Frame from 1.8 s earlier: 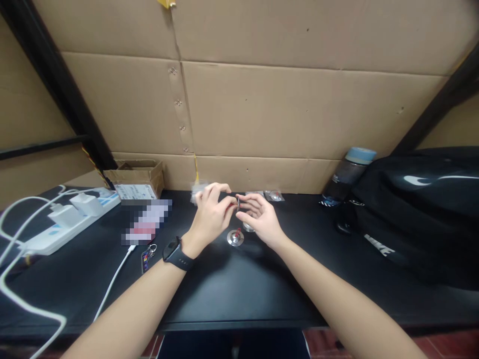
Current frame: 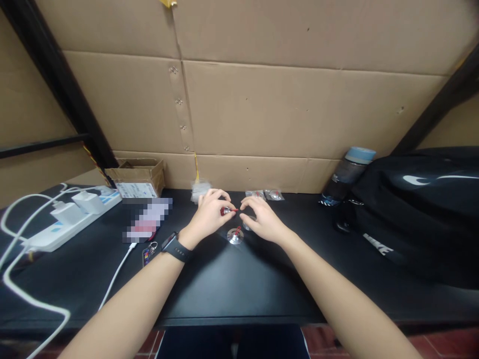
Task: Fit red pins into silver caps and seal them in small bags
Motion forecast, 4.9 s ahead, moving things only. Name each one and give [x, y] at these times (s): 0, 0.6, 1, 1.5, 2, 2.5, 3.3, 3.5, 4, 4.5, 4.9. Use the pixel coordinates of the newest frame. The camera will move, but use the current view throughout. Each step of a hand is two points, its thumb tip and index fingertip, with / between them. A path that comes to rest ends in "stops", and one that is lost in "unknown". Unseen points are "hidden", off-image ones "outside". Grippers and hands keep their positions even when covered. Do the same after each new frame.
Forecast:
silver cap: [228, 211] [231, 206] [238, 206] [242, 207] [257, 201] [260, 198] [251, 205] [249, 208] [254, 242] [249, 240] [246, 245]
silver cap with red pin: [235, 235] [236, 219] [241, 206] [243, 207] [259, 200] [263, 198] [255, 204] [252, 207] [257, 237] [251, 237] [248, 241]
red pin: [233, 210] [227, 206] [235, 206] [239, 207] [246, 203] hidden hidden hidden hidden hidden hidden
small clear plastic bag: hidden hidden hidden hidden hidden [195, 194] [237, 232] [244, 243] [237, 237] stops
left hand: [235, 212]/[235, 211] [227, 203]/[228, 205] [237, 206]/[237, 207] [238, 207]/[239, 207] [214, 204]/[217, 197] [197, 196]/[198, 199] [219, 243]/[222, 248] [227, 260]/[232, 262] [230, 272]/[252, 256] [230, 276]/[251, 260] [230, 278]/[253, 262]
right hand: [242, 216]/[240, 213] [242, 218]/[241, 221] [244, 206]/[245, 208] [244, 206]/[240, 198] [248, 208]/[248, 195] [253, 206]/[255, 194] [248, 213]/[247, 197] [246, 217]/[244, 201] [261, 251]/[253, 239] [251, 256]/[250, 241] [255, 254]/[246, 243]

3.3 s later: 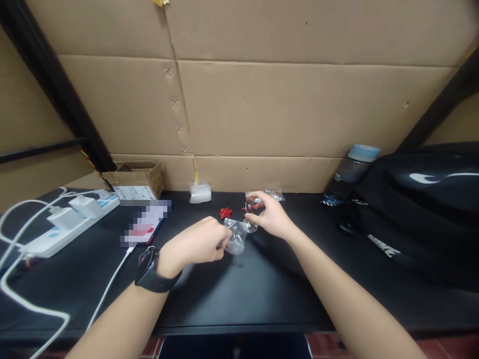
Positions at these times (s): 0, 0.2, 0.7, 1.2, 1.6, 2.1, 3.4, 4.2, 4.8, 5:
silver cap: [251, 206] [248, 210] [254, 245] [249, 243] [245, 248] [230, 244] [214, 247] [218, 256] [212, 247] [212, 247]
silver cap with red pin: [254, 206] [252, 210] [257, 241] [251, 241] [248, 245] hidden hidden hidden hidden hidden
small clear plastic bag: [237, 235] [243, 246] [236, 240] [234, 242] [235, 243] [228, 247] [214, 247] [216, 256] [210, 249] [210, 248]
left hand: [218, 247]/[221, 252] [226, 264]/[231, 267] [230, 277]/[251, 260] [229, 281]/[251, 264] [229, 283]/[253, 266] [224, 283]/[244, 268] [206, 259]/[207, 257] [206, 270]/[212, 252] [198, 250]/[199, 241] [197, 251]/[199, 242]
right hand: [247, 215]/[247, 198] [246, 220]/[243, 203] [261, 255]/[253, 242] [251, 259]/[250, 244] [255, 258]/[246, 247] [236, 247]/[231, 235] [226, 257]/[226, 252] [220, 272]/[216, 254] [222, 250]/[216, 239] [221, 249]/[216, 238]

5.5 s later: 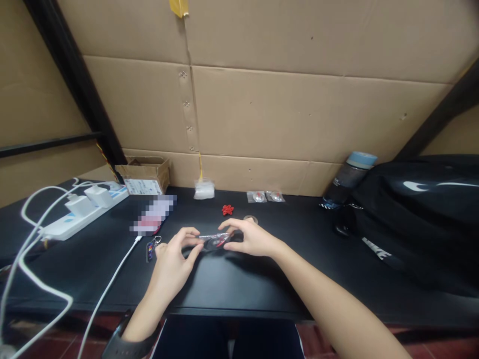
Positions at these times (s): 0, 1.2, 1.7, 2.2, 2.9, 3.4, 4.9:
silver cap: [215, 242] [216, 243] [219, 233] [240, 196] stops
small clear plastic bag: [213, 242] [215, 244] [217, 234] [239, 196] stops
silver cap: hidden hidden hidden [250, 221] [250, 221] [250, 221] [251, 212]
left hand: [202, 243]/[199, 236] [206, 248]/[203, 236] [211, 237]/[204, 224] [237, 194]/[233, 183] [254, 207]/[249, 202] [232, 198]/[234, 195] [224, 200]/[227, 200]
right hand: [225, 247]/[220, 232] [224, 247]/[222, 230] [228, 242]/[226, 220] [273, 197]/[275, 189] [275, 200]/[272, 195] [257, 222]/[253, 212] [252, 219]/[249, 208]

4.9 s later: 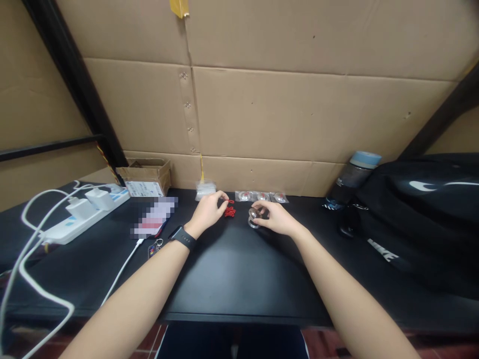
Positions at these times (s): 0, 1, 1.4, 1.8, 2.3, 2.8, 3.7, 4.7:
silver cap: [254, 213] [245, 204] [244, 205] [245, 204] [245, 205] [247, 227] [245, 236] [245, 236]
red pin: [230, 201] [240, 204] [240, 204] [243, 205] [244, 207] [247, 222] [245, 233] [245, 233]
silver cap: hidden hidden hidden hidden hidden hidden [254, 219] [251, 208]
left hand: [226, 202]/[229, 201] [240, 205]/[240, 207] [240, 205]/[242, 207] [241, 204]/[242, 204] [243, 204]/[245, 199] [228, 204]/[232, 203] [225, 206]/[227, 205] [238, 209]/[233, 209]
right hand: [255, 221]/[252, 210] [246, 216]/[248, 198] [242, 216]/[247, 198] [246, 207]/[246, 207] [246, 208]/[245, 213] [249, 221]/[250, 225] [257, 227]/[252, 218] [253, 217]/[251, 206]

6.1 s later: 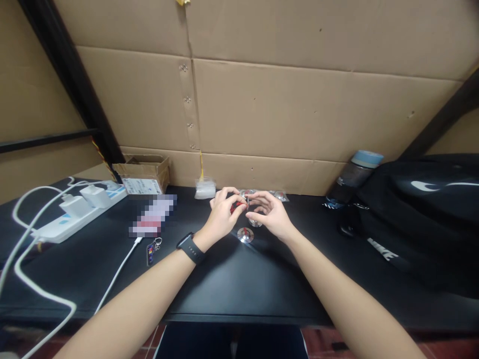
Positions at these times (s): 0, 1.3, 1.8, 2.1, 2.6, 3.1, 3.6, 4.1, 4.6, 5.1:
silver cap: [245, 235] [245, 235] [245, 235] [245, 235] [245, 235] [245, 235] [243, 238] [243, 240] [249, 209] [248, 209]
red pin: [246, 232] [246, 232] [246, 232] [246, 232] [246, 232] [246, 232] [243, 233] [243, 234] [251, 209] [254, 208]
silver cap: [248, 203] [246, 205] [249, 205] [250, 206] [246, 217] [237, 214] [236, 207] [238, 208] [245, 209] [246, 209]
red pin: [244, 203] [242, 204] [246, 205] [247, 207] [248, 214] [237, 208] [230, 205] [232, 205] [241, 207] [243, 206]
left hand: [244, 205]/[244, 206] [242, 206]/[244, 206] [243, 206]/[244, 206] [244, 204]/[247, 205] [247, 222]/[249, 215] [239, 211]/[238, 213] [233, 204]/[233, 207] [234, 205]/[235, 208] [244, 208]/[244, 210] [244, 206]/[244, 208]
right hand: [248, 215]/[251, 199] [245, 216]/[246, 199] [250, 208]/[254, 196] [251, 209]/[254, 196] [253, 213]/[251, 198] [249, 224]/[248, 217] [247, 235]/[244, 233] [246, 234]/[243, 234] [250, 208]/[251, 206] [250, 208]/[248, 199]

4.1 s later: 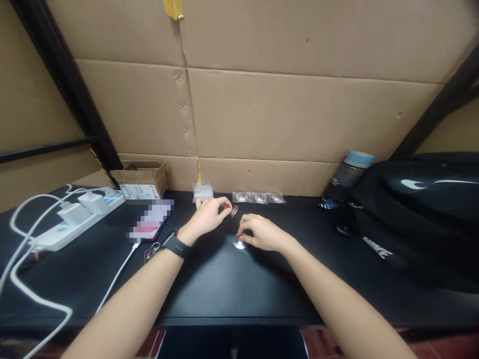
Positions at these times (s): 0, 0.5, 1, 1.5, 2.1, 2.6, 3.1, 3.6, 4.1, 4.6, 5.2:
silver cap: [239, 242] [245, 211] [244, 212] [248, 209] [249, 209] [249, 210] [249, 212] [243, 246] [240, 248] [229, 245] [228, 235]
red pin: [239, 236] [247, 211] [250, 210] [253, 210] [254, 209] [255, 212] [255, 213] [247, 244] [242, 248] hidden hidden
silver cap: [234, 210] [242, 211] [242, 212] [246, 209] [247, 209] [246, 210] [245, 212] [239, 249] [236, 250] [226, 247] [226, 239]
red pin: [229, 207] [238, 210] [239, 209] [241, 210] [241, 211] [242, 212] [240, 215] hidden hidden hidden hidden
small clear plastic bag: hidden hidden hidden hidden [204, 194] [205, 222] [225, 245] [226, 242] [224, 244] [224, 243] [225, 247]
left hand: [231, 208]/[232, 211] [241, 210]/[240, 213] [241, 209]/[241, 211] [228, 198]/[231, 205] [205, 199]/[207, 200] [209, 212]/[208, 215] [229, 254]/[225, 233] [229, 257]/[222, 238] [225, 260]/[222, 237] [226, 262]/[223, 238] [225, 261]/[223, 234]
right hand: [243, 236]/[240, 237] [246, 210]/[247, 209] [246, 210]/[244, 202] [245, 216]/[245, 202] [246, 218]/[245, 203] [247, 218]/[245, 203] [245, 223]/[242, 207] [245, 260]/[233, 243] [238, 266]/[237, 251] [231, 258]/[224, 246] [227, 240]/[225, 227]

